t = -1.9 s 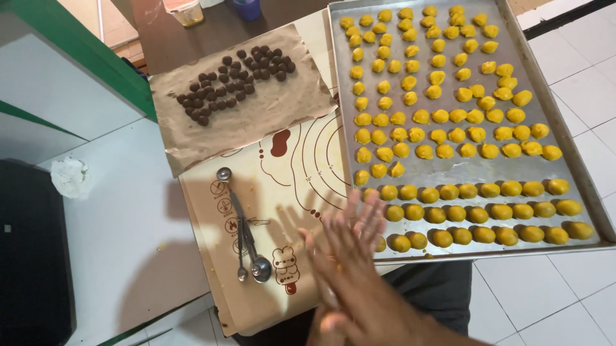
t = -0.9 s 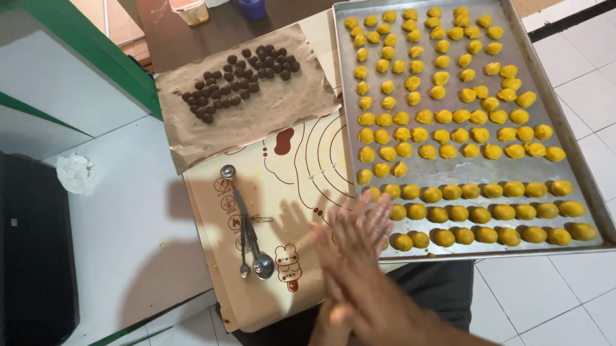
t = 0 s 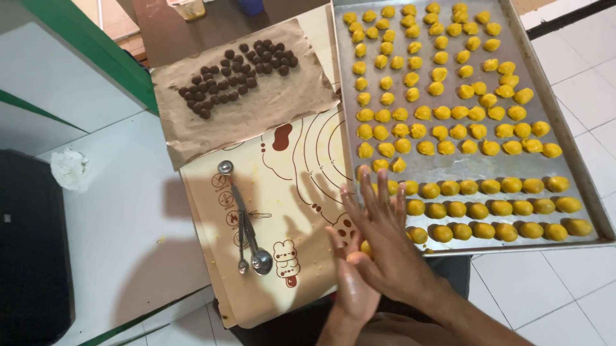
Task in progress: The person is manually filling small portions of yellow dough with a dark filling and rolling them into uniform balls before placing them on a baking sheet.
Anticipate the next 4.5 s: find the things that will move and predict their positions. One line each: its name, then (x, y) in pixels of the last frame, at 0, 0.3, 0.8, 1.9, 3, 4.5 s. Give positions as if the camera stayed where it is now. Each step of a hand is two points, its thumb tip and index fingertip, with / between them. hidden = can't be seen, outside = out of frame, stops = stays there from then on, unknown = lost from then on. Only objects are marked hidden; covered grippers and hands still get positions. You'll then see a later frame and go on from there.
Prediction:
yellow dough ball: (367, 248) (349, 260) (345, 263) (342, 268) (358, 256) (348, 264)
left hand: (321, 227)/(374, 201) (296, 218)/(355, 187) (295, 219)/(352, 189) (288, 228)/(347, 196) (313, 233)/(367, 203) (297, 219)/(364, 193)
right hand: (348, 266)/(341, 193) (344, 311)/(327, 241) (342, 323)/(324, 249) (345, 314)/(331, 231) (343, 279)/(343, 202) (351, 304)/(337, 230)

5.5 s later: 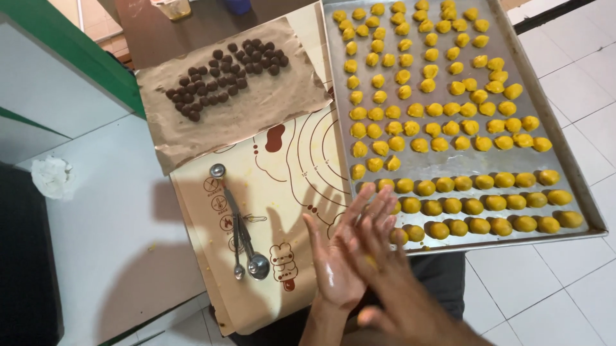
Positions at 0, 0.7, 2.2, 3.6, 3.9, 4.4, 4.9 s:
yellow dough ball: (371, 259) (391, 250) (460, 243) (456, 243) (456, 243) (501, 237) (570, 237)
left hand: (306, 216)/(375, 186) (352, 222)/(414, 198) (435, 188)/(494, 183) (466, 248)/(471, 229) (470, 253)/(479, 236) (521, 242)/(530, 220) (598, 233)/(612, 217)
right hand: (363, 316)/(349, 238) (371, 269)/(365, 196) (459, 264)/(466, 213) (465, 246)/(436, 225) (458, 252)/(441, 228) (497, 248)/(476, 226) (561, 248)/(535, 225)

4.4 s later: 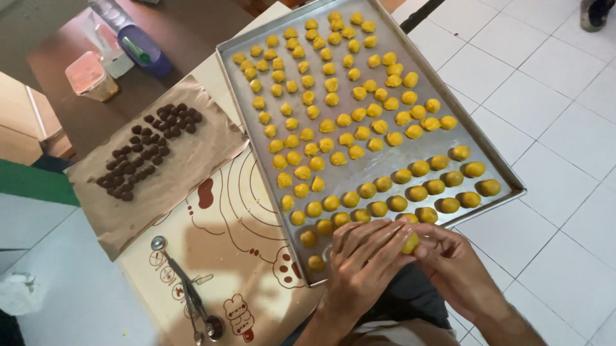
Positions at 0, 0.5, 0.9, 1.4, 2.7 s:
yellow dough ball: (408, 241) (472, 221) (500, 208) (444, 145) (443, 141)
left hand: (414, 247)/(409, 227) (480, 218)/(484, 200) (514, 207)/(519, 189) (443, 155)/(452, 135) (435, 149)/(452, 126)
right hand: (415, 248)/(399, 229) (476, 229)/(455, 210) (503, 219)/(481, 199) (510, 216)/(489, 206) (502, 222)/(484, 215)

